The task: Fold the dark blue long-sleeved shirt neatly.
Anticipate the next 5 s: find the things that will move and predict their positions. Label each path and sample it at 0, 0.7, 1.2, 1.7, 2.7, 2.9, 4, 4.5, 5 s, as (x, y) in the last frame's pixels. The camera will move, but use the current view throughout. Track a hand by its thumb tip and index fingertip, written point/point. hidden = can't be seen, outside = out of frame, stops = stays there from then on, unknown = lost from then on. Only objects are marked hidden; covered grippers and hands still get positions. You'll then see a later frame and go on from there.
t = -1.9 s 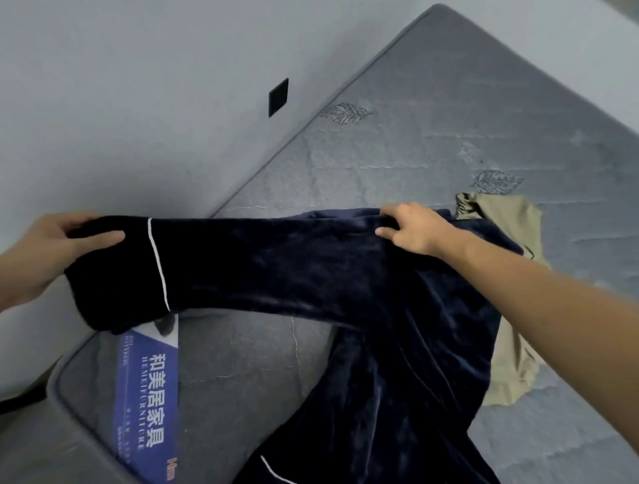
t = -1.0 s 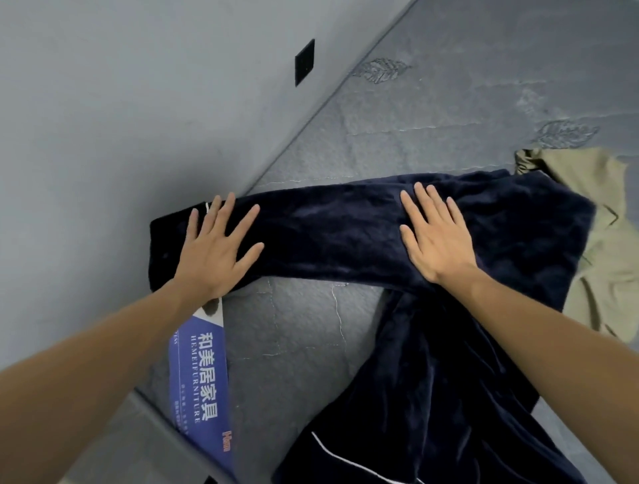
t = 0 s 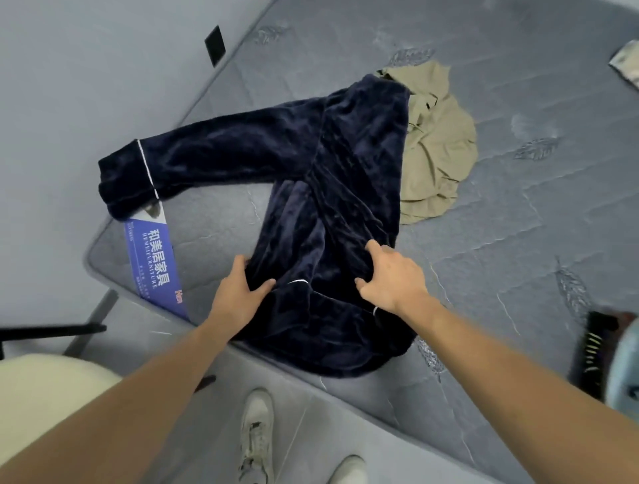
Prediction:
dark blue velvet long-sleeved shirt: (329, 205) (316, 203) (317, 206) (323, 219) stops
left hand: (274, 280)/(258, 266) (291, 306)/(280, 305) (271, 324)/(271, 316) (268, 327)/(264, 356) (300, 299)/(278, 310) (287, 298)/(293, 303) (327, 310)/(313, 298) (324, 349)/(322, 302) (311, 335)/(307, 317)
right hand: (356, 279)/(370, 252) (301, 310)/(302, 290) (327, 330)/(342, 322) (360, 349)/(362, 335) (361, 325)/(371, 317) (370, 324)/(372, 320) (362, 319)/(376, 307) (363, 321)/(372, 317) (366, 322)/(373, 317)

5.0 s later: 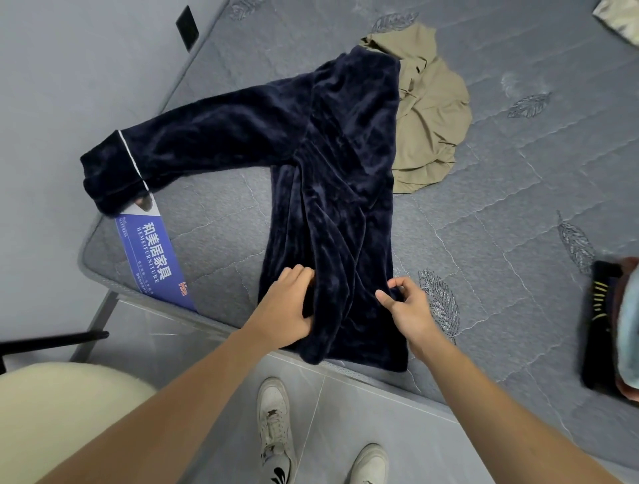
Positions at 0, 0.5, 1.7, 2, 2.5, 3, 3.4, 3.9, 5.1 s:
left hand: (325, 310)/(319, 293) (296, 286)/(297, 293) (300, 274)/(304, 274) (280, 270)/(279, 289) (307, 282)/(309, 275) (283, 262)/(275, 261) (287, 273)/(289, 265) (313, 256)/(310, 261) (285, 257)/(283, 233)
right hand: (377, 293)/(383, 287) (379, 296)/(385, 292) (387, 287)/(400, 290) (379, 302)/(393, 307) (377, 302)/(390, 310) (384, 294)/(397, 289) (381, 290)/(380, 280) (343, 243)/(363, 236) (333, 246)/(338, 206)

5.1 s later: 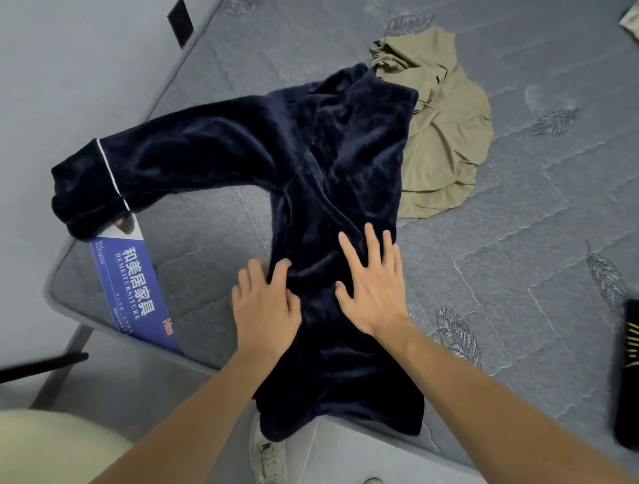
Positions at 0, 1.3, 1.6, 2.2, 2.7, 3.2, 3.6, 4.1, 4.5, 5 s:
dark blue velvet long-sleeved shirt: (327, 225) (313, 161) (293, 164) (278, 141) (316, 154) (319, 158) (314, 137) (342, 185) (340, 212) (340, 229)
left hand: (287, 293)/(285, 265) (110, 159)/(84, 139) (90, 171)/(92, 181) (124, 103)/(98, 83) (222, 139)/(222, 115) (186, 133)/(173, 137) (236, 91)/(218, 74) (359, 126)/(351, 86) (354, 147)/(353, 116) (309, 284)/(284, 250)
right hand: (342, 279)/(349, 234) (189, 137)/(193, 110) (187, 145)/(191, 119) (168, 83)/(171, 95) (233, 115)/(232, 75) (237, 122)/(237, 90) (220, 48)/(230, 73) (403, 106)/(417, 72) (371, 142)/(375, 111) (362, 285)/(385, 244)

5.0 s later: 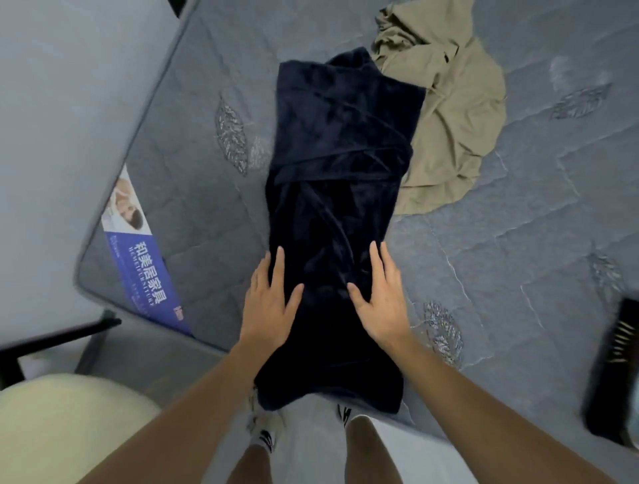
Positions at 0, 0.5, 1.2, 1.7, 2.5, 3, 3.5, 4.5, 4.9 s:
dark blue velvet long-sleeved shirt: (332, 230) (326, 254) (330, 292) (333, 238) (335, 243) (330, 237) (335, 230) (334, 216) (331, 228)
left hand: (301, 283)/(278, 249) (293, 348)/(270, 320) (261, 358)/(243, 340) (303, 287)/(274, 239) (294, 272)/(273, 288) (287, 276)/(268, 269) (298, 285)/(281, 276) (276, 239)/(269, 234) (309, 322)/(307, 278)
right hand: (352, 284)/(376, 244) (342, 353)/(365, 325) (384, 382)/(410, 356) (372, 309)/(412, 255) (357, 303)/(371, 272) (386, 264)/(395, 253) (396, 239)/(400, 235) (323, 274)/(325, 239) (338, 300)/(347, 259)

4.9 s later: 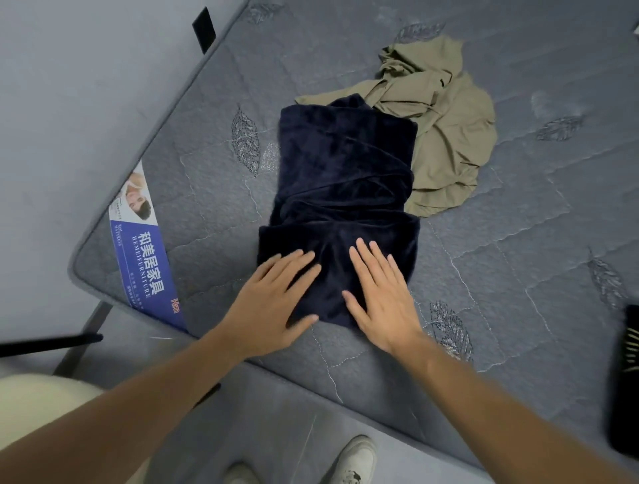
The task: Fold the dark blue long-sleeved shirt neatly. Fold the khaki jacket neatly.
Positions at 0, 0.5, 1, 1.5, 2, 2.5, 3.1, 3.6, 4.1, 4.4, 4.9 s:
dark blue velvet long-sleeved shirt: (341, 215) (342, 209) (330, 250) (335, 230) (332, 242) (329, 255) (325, 245) (425, 277) (537, 322) (548, 322) (518, 319)
left hand: (316, 308)/(316, 263) (282, 297)/(310, 253) (267, 251)/(280, 215) (283, 174)/(301, 156) (330, 202)/(329, 172) (321, 214)/(321, 184) (304, 201)/(286, 215) (442, 250)/(415, 234) (595, 306)/(534, 282) (596, 304)/(618, 269) (561, 306)/(564, 267)
right hand: (345, 290)/(355, 248) (374, 312)/(351, 266) (372, 264)/(378, 230) (379, 184)/(385, 176) (350, 204)/(357, 171) (347, 218)/(368, 187) (372, 225)/(388, 230) (511, 283)/(515, 274) outside (635, 322)/outside (580, 311)/(609, 280)

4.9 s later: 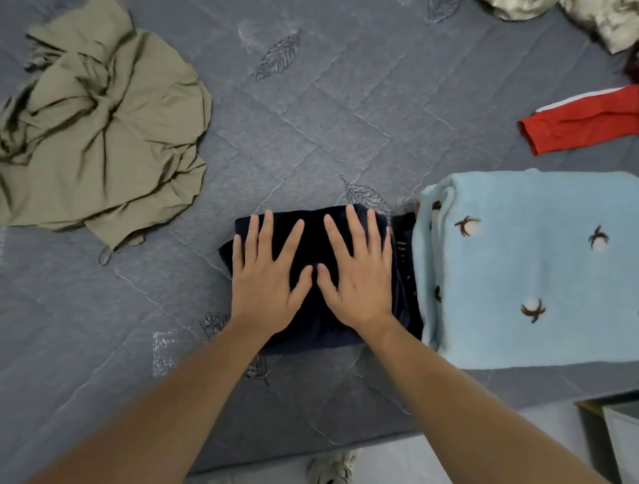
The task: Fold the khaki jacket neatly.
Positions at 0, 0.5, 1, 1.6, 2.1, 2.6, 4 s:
khaki jacket: (100, 130) (100, 130) (100, 130) (108, 147) (69, 153) (91, 160) (86, 155)
left hand: (306, 265)/(295, 224) (273, 247)/(258, 195) (92, 191)/(70, 147) outside outside (2, 178)/outside (59, 172)/(37, 173)
right hand: (324, 261)/(335, 217) (321, 246)/(332, 192) (139, 194)/(136, 138) (97, 150)/(116, 125) (127, 137)/(135, 137) (130, 160)/(130, 137) (125, 128)/(123, 118)

